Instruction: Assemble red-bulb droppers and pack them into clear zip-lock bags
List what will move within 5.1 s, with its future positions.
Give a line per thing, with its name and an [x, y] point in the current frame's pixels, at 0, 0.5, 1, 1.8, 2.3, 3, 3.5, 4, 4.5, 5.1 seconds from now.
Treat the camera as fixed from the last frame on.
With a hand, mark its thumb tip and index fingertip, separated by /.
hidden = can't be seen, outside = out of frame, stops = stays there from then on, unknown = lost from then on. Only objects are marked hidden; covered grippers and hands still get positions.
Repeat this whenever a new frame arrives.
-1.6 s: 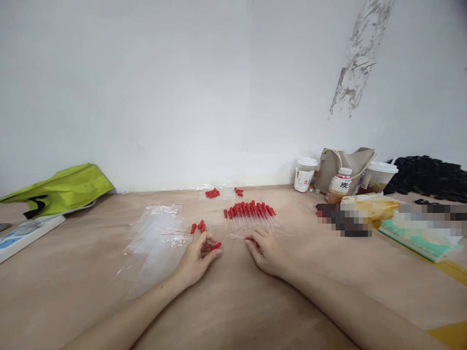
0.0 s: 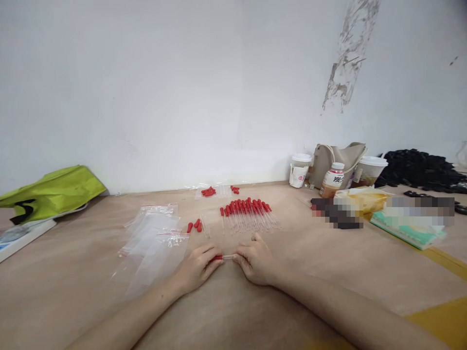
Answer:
clear dropper tube: [229, 257] [236, 224] hidden hidden hidden hidden hidden hidden hidden hidden
red rubber bulb: [190, 227] [190, 226] [190, 224] [184, 222] [180, 220] [213, 247] [217, 248] [218, 250] [218, 254] [220, 260]
clear dropper tube: hidden hidden hidden [203, 228] [218, 227] [239, 236] [231, 247] [231, 248] [231, 253] [229, 258]
left hand: [221, 258]/[225, 261] [198, 236]/[199, 228] [193, 234]/[196, 234] [191, 230]/[192, 230] [185, 222]/[185, 213] [218, 248]/[211, 247] [220, 249]/[224, 249] [220, 250]/[224, 252] [222, 257]/[223, 259] [223, 260]/[224, 261]
right hand: [236, 255]/[238, 263] [240, 225]/[239, 233] [225, 219]/[227, 224] [204, 226]/[212, 226] [222, 232]/[225, 234] [248, 239]/[246, 243] [243, 246]/[240, 249] [245, 245]/[240, 249] [243, 251]/[241, 257] [238, 256]/[243, 264]

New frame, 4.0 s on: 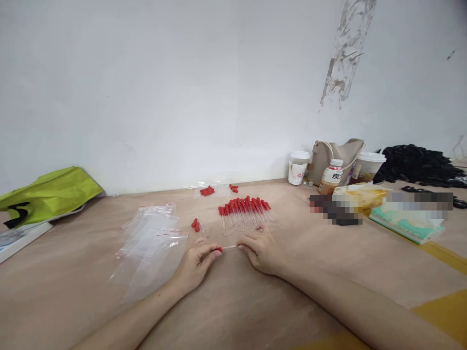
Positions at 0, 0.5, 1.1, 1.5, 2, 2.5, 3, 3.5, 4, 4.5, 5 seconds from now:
red rubber bulb: [217, 250] [217, 255] [219, 260] [228, 219] hidden hidden hidden hidden hidden hidden hidden
clear dropper tube: [231, 248] [230, 253] [229, 258] [238, 230] hidden hidden hidden hidden hidden hidden hidden
red rubber bulb: [194, 223] [194, 223] [194, 223] [194, 223] [195, 222] [197, 221] [196, 221] [210, 242] [216, 252] [219, 256] [218, 259]
clear dropper tube: hidden hidden hidden hidden hidden [214, 231] [212, 231] [236, 230] [232, 247] [231, 253] [230, 256]
left hand: [219, 250]/[224, 252] [221, 257]/[222, 259] [222, 260]/[223, 261] [202, 239]/[200, 224] [196, 236]/[197, 222] [201, 236]/[205, 224] [199, 233]/[202, 230] [213, 244]/[215, 238] [220, 253]/[223, 252] [220, 257]/[223, 260] [221, 259]/[222, 262]
right hand: [244, 244]/[239, 249] [242, 251]/[241, 256] [238, 256]/[243, 263] [243, 234]/[245, 242] [227, 217]/[229, 223] [216, 220]/[219, 222] [213, 223]/[215, 221] [248, 232]/[241, 230] [244, 247]/[240, 250] [241, 251]/[235, 254] [241, 254]/[240, 260]

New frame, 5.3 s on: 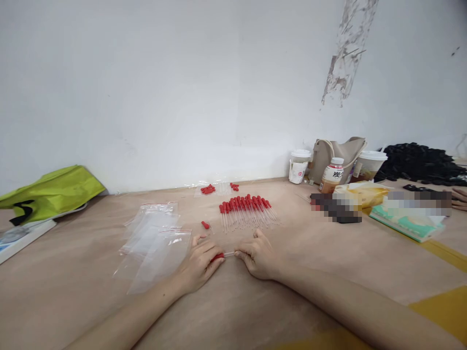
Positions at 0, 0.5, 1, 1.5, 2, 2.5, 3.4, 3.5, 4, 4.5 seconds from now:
red rubber bulb: [218, 257] [227, 213] hidden hidden hidden hidden hidden hidden hidden hidden
clear dropper tube: [230, 254] [238, 221] hidden hidden hidden hidden hidden hidden hidden hidden
red rubber bulb: [205, 225] [205, 225] [205, 225] [205, 225] [194, 224] [200, 226] [209, 253] [210, 255] [213, 263] [210, 267]
clear dropper tube: hidden hidden hidden hidden hidden [238, 220] [227, 251] [228, 252] [230, 256] [229, 260]
left hand: [222, 256]/[224, 259] [208, 239]/[211, 226] [208, 241]/[210, 226] [208, 240]/[210, 225] [208, 240]/[210, 229] [208, 239]/[211, 229] [215, 254]/[219, 254] [216, 254]/[220, 254] [220, 259]/[222, 265] [222, 263]/[222, 265]
right hand: [239, 252]/[241, 259] [244, 224]/[242, 229] [234, 210]/[233, 211] [228, 212]/[230, 209] [209, 222]/[214, 216] [250, 224]/[241, 219] [240, 253]/[232, 253] [240, 253]/[232, 253] [241, 253]/[233, 256] [237, 259]/[237, 266]

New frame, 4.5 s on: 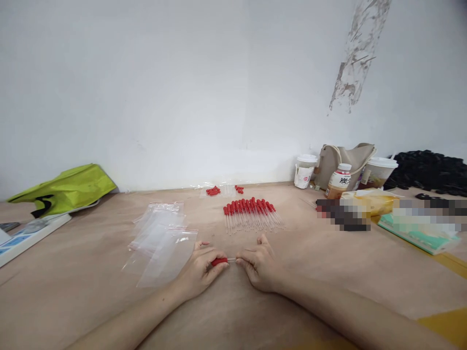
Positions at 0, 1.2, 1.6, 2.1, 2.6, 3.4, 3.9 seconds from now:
red rubber bulb: [220, 262] [257, 205] hidden hidden hidden hidden hidden
clear zip-lock bag: [167, 260] [171, 256] [171, 253] [225, 284] [228, 266] [231, 262] [235, 260]
left hand: [226, 263]/[226, 265] [179, 236]/[169, 231] [179, 234]/[170, 228] [231, 264]/[234, 256] unknown
right hand: [241, 260]/[241, 267] [254, 207]/[256, 212] [251, 211]/[256, 213] [261, 255]/[265, 258] [258, 279]/[250, 266] [262, 281]/[251, 272] unknown

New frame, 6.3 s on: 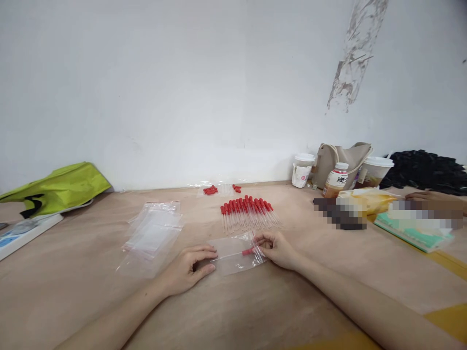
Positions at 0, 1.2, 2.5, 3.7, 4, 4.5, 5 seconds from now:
red-bulb dropper: hidden [261, 189] [238, 245] stops
red-bulb dropper: hidden hidden hidden hidden [256, 204] [276, 210] [265, 235]
right hand: [252, 249]/[253, 246] [263, 176]/[261, 184] [255, 245]/[256, 235] [261, 203]/[261, 204] [247, 195]/[251, 199] [279, 193]/[278, 203] [273, 225]/[275, 230]

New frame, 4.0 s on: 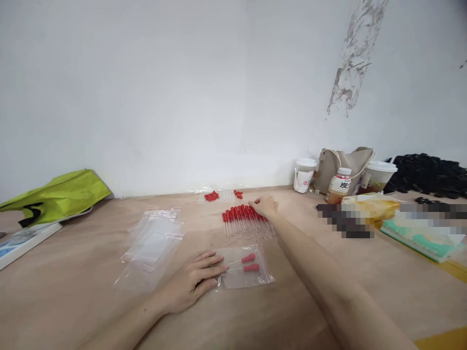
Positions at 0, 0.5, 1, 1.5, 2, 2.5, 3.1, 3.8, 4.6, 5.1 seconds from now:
red-bulb dropper: [258, 211] [280, 218] [270, 245] [251, 259] [242, 259] [238, 257] stops
red-bulb dropper: hidden hidden hidden hidden hidden hidden hidden [263, 204] [275, 239] [257, 259]
right hand: [249, 201]/[254, 205] [282, 200]/[281, 211] [277, 233]/[279, 239] [260, 260]/[263, 251] [262, 255]/[267, 248] [254, 257]/[260, 249] [261, 207]/[264, 208] [262, 197]/[263, 201] [279, 230]/[282, 228] [261, 263]/[265, 256]

